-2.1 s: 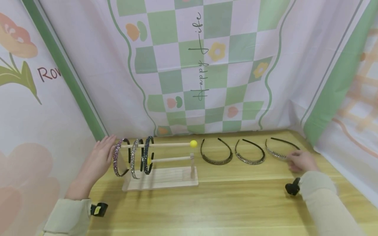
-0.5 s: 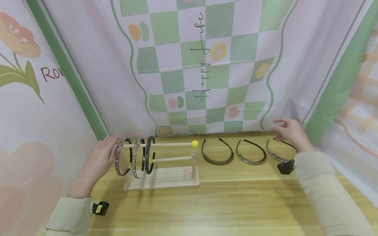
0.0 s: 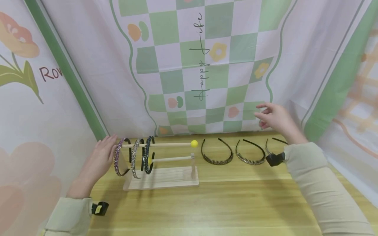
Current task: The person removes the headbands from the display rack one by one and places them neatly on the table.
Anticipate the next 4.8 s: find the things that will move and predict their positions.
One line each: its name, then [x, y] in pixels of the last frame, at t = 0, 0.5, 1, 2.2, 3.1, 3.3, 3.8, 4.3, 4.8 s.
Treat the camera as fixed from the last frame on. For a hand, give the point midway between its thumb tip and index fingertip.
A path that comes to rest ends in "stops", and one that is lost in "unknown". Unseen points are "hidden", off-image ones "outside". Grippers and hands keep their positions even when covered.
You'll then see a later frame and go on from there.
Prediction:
dark teal rhinestone headband: [148, 155] [148, 155] [148, 155] [148, 155] [148, 155] [147, 155] [151, 157] [156, 156] [162, 157]
right hand: [263, 110] [241, 104] [216, 104] [163, 129] [151, 148] [151, 149] [152, 147] [158, 143] [164, 143]

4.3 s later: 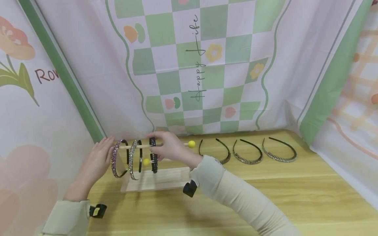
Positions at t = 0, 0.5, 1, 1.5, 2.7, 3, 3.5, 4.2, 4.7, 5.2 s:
dark teal rhinestone headband: [154, 156] [159, 157] [167, 157] [174, 158] [198, 150] [207, 151] [220, 155] [223, 173] [224, 178] [223, 184]
right hand: [156, 143] [162, 143] [170, 143] [180, 143] [210, 135] [221, 136] [235, 143] [237, 162] [238, 170] [242, 188]

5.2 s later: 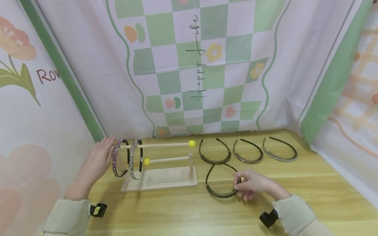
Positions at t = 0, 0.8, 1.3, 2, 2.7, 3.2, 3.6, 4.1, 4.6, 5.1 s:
right hand: [242, 187] [246, 195] [243, 186] [224, 151] [201, 132] [183, 129] [169, 132] [155, 137] [144, 144] [138, 147]

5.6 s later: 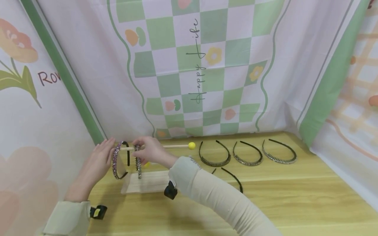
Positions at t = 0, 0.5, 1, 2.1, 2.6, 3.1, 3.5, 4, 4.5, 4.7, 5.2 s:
silver rhinestone headband: [138, 161] [141, 154] [151, 142] [180, 135] [193, 134] [208, 132] [222, 133] [236, 135] [247, 140] [250, 144] [257, 154]
right hand: [139, 150] [145, 143] [157, 131] [187, 124] [201, 122] [217, 121] [231, 122] [246, 124] [261, 130] [265, 134] [272, 145]

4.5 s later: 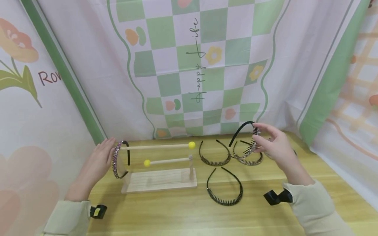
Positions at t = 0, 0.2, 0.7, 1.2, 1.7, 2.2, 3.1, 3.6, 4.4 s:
silver rhinestone headband: [247, 140] [251, 143] [259, 154] [261, 163] [267, 168] [270, 182] [268, 187] stops
right hand: [261, 130] [265, 134] [272, 144] [274, 153] [279, 162] [285, 186] [281, 199] [277, 187] [251, 146]

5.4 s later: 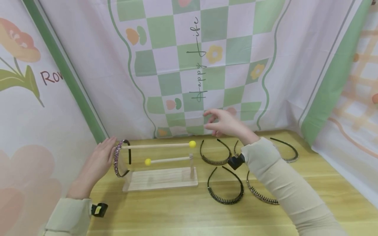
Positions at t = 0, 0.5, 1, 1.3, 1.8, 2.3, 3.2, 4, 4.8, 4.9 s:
purple rhinestone headband: [120, 159] [120, 159] [120, 159] [120, 159] [120, 159] [120, 159] [119, 159] [126, 159] [136, 154] [137, 153]
right hand: [211, 121] [184, 119] [160, 126] [149, 133] [138, 143] [131, 147] [127, 151] [130, 151] [140, 145] [142, 144]

